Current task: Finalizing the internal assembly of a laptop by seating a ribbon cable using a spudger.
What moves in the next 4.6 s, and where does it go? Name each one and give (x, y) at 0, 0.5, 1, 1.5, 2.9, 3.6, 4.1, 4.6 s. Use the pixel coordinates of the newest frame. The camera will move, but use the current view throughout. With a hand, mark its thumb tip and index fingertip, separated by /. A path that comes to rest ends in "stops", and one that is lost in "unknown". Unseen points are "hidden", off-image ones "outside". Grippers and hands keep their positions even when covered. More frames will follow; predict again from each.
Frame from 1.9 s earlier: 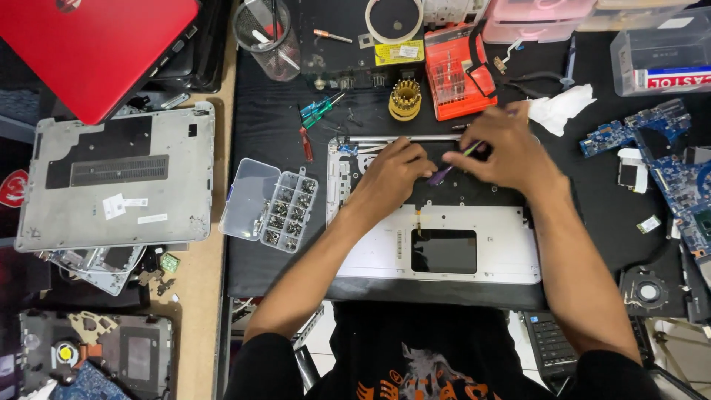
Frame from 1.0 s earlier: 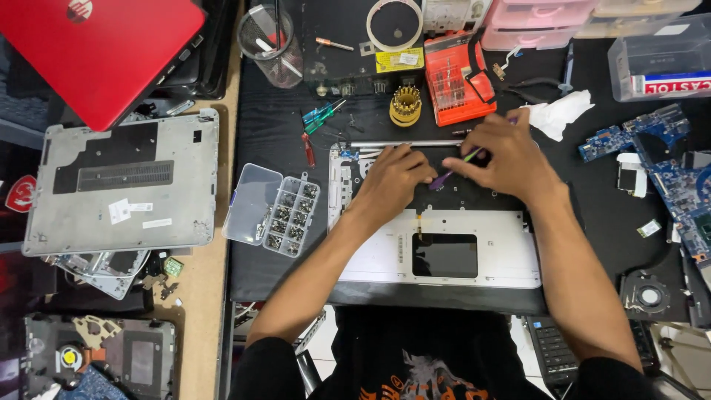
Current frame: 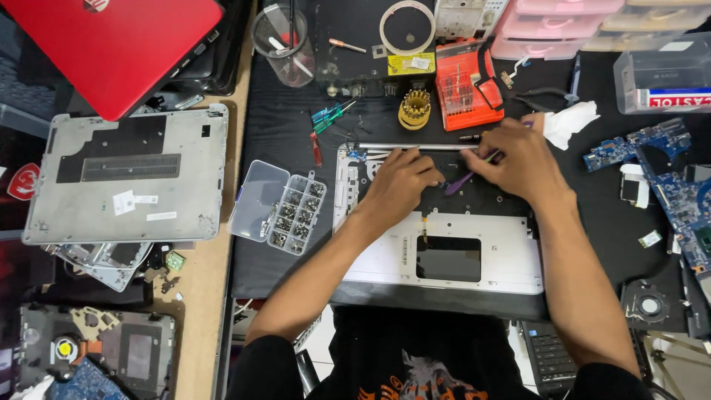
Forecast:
purple brush-like spudger tool: (482, 162) (484, 161) (482, 164) (489, 157) (467, 170) (479, 159) (469, 166) (470, 166)
right hand: (463, 154)/(486, 158) (463, 154)/(485, 158) (459, 158)/(481, 162) (469, 148)/(491, 154) (442, 165)/(464, 169) (453, 154)/(478, 155) (443, 163)/(468, 165) (444, 162)/(468, 164)

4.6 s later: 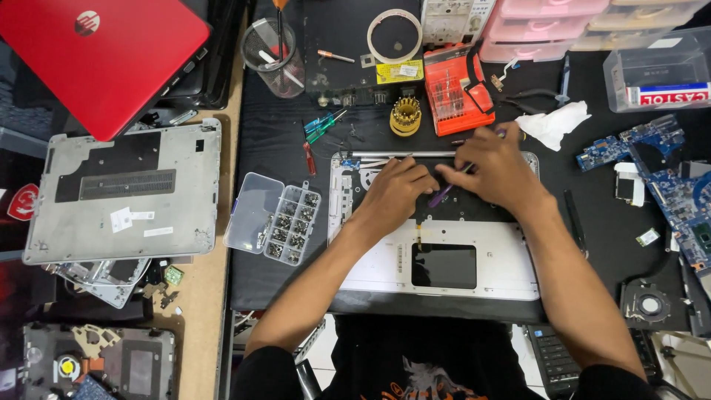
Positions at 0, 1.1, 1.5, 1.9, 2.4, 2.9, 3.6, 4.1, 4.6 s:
purple brush-like spudger tool: (463, 171) (479, 160) (478, 162) (480, 161) (475, 166) (468, 171) (478, 166) (470, 172) (468, 173)
right hand: (437, 168)/(461, 169) (453, 155)/(475, 160) (451, 159)/(474, 162) (454, 157)/(477, 160) (448, 165)/(470, 168) (444, 169)/(467, 173) (452, 163)/(476, 167) (445, 173)/(468, 173) (444, 171)/(467, 174)

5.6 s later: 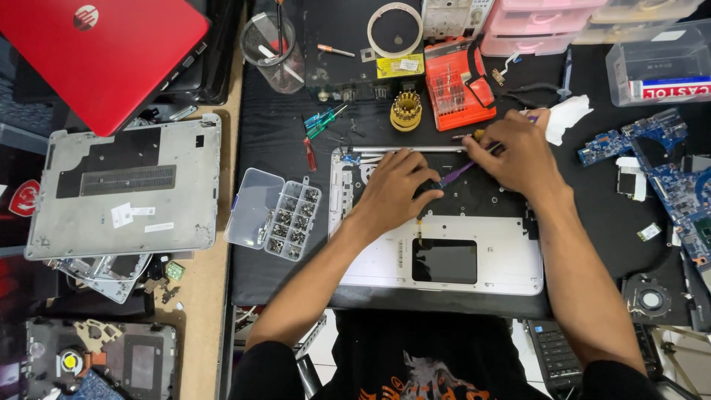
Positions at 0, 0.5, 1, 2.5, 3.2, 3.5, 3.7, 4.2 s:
purple brush-like spudger tool: (489, 150) (465, 167) (482, 154) (469, 162) (465, 165) (478, 158) (476, 159) (488, 153)
left hand: (444, 191)/(435, 182) (435, 186)/(440, 188) (429, 184)/(445, 166) (432, 185)/(437, 184) stops
right hand: (462, 141)/(487, 151) (442, 159)/(465, 167) (458, 146)/(480, 152) (444, 162)/(465, 163) (440, 161)/(462, 165) (455, 153)/(478, 157) (450, 158)/(472, 161) (461, 152)/(484, 155)

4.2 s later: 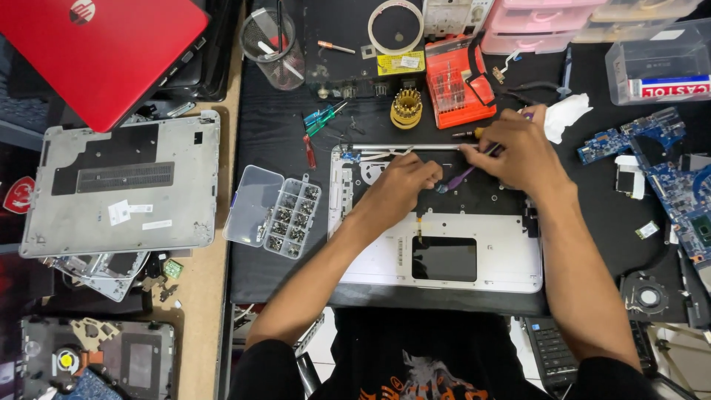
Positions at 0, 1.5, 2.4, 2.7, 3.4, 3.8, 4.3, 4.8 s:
purple brush-like spudger tool: (489, 151) (473, 158) (478, 158) (493, 150) (468, 164) (464, 166) (468, 162) (482, 155)
right hand: (462, 150)/(485, 154) (446, 156)/(470, 158) (450, 158)/(474, 161) (464, 144)/(490, 150) (443, 162)/(468, 167) (440, 164)/(464, 166) (444, 162)/(467, 164) (454, 155)/(477, 156)

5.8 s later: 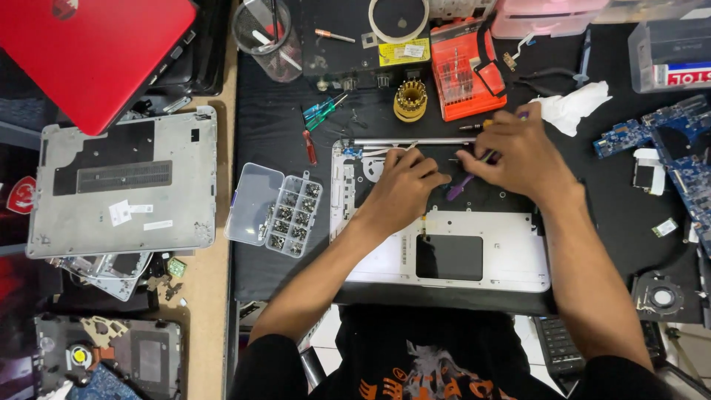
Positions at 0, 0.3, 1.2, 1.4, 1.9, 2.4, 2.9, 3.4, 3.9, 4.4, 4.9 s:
purple brush-like spudger tool: (484, 159) (494, 151) (496, 146) (485, 151) (481, 151) (478, 154) (477, 159) (486, 153) (478, 160) (482, 155) (474, 158)
small blue circuit board: hidden (450, 188) (447, 186) (445, 187) (425, 185) (433, 180) hidden hidden hidden hidden hidden
left hand: (432, 177)/(443, 185) (434, 177)/(444, 183) (451, 199)/(442, 173) (454, 195)/(437, 173) (434, 195)/(439, 172) (425, 189)/(439, 172) (430, 184)/(439, 183) (430, 185)/(439, 186) (431, 184)/(440, 186) (431, 184)/(443, 186) (431, 187)/(451, 164)
right hand: (458, 154)/(485, 160) (469, 142)/(494, 151) (470, 134)/(495, 147) (456, 143)/(480, 154) (459, 140)/(481, 148) (456, 143)/(482, 156) (450, 153)/(477, 160) (458, 146)/(485, 154) (453, 154)/(477, 161) (457, 148)/(482, 155) (450, 149)/(473, 159)

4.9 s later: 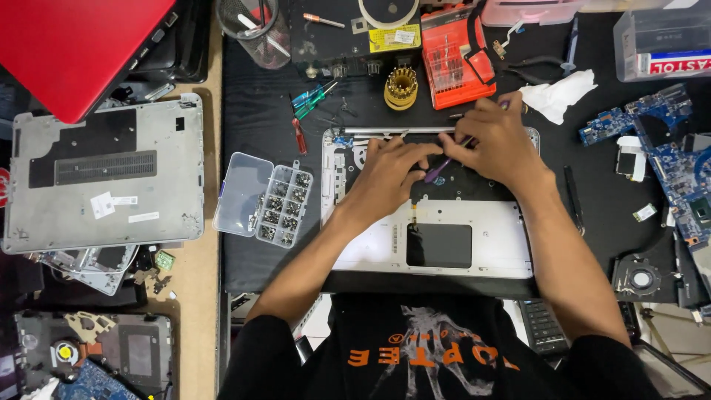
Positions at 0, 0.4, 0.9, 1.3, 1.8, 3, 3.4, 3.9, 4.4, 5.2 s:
purple brush-like spudger tool: (463, 144) (461, 146) (468, 146) (479, 134) (469, 143) (458, 154) (459, 151) (484, 135) (495, 126) (461, 150)
left hand: (421, 173)/(441, 150) (422, 174)/(438, 157) (423, 174)/(434, 164) (429, 178)/(435, 166) (433, 185)/(430, 173) (432, 172)/(426, 177) (432, 173)/(426, 178) (432, 173)/(426, 177) (430, 172)/(425, 176) (425, 177)/(416, 184)
right hand: (440, 135)/(463, 145) (436, 139)/(460, 148) (443, 140)/(470, 146) (453, 129)/(478, 134) (440, 140)/(467, 142) (432, 151)/(459, 154) (432, 152)/(459, 155) (455, 130)/(484, 134) (468, 119)/(495, 130) (434, 147)/(460, 152)

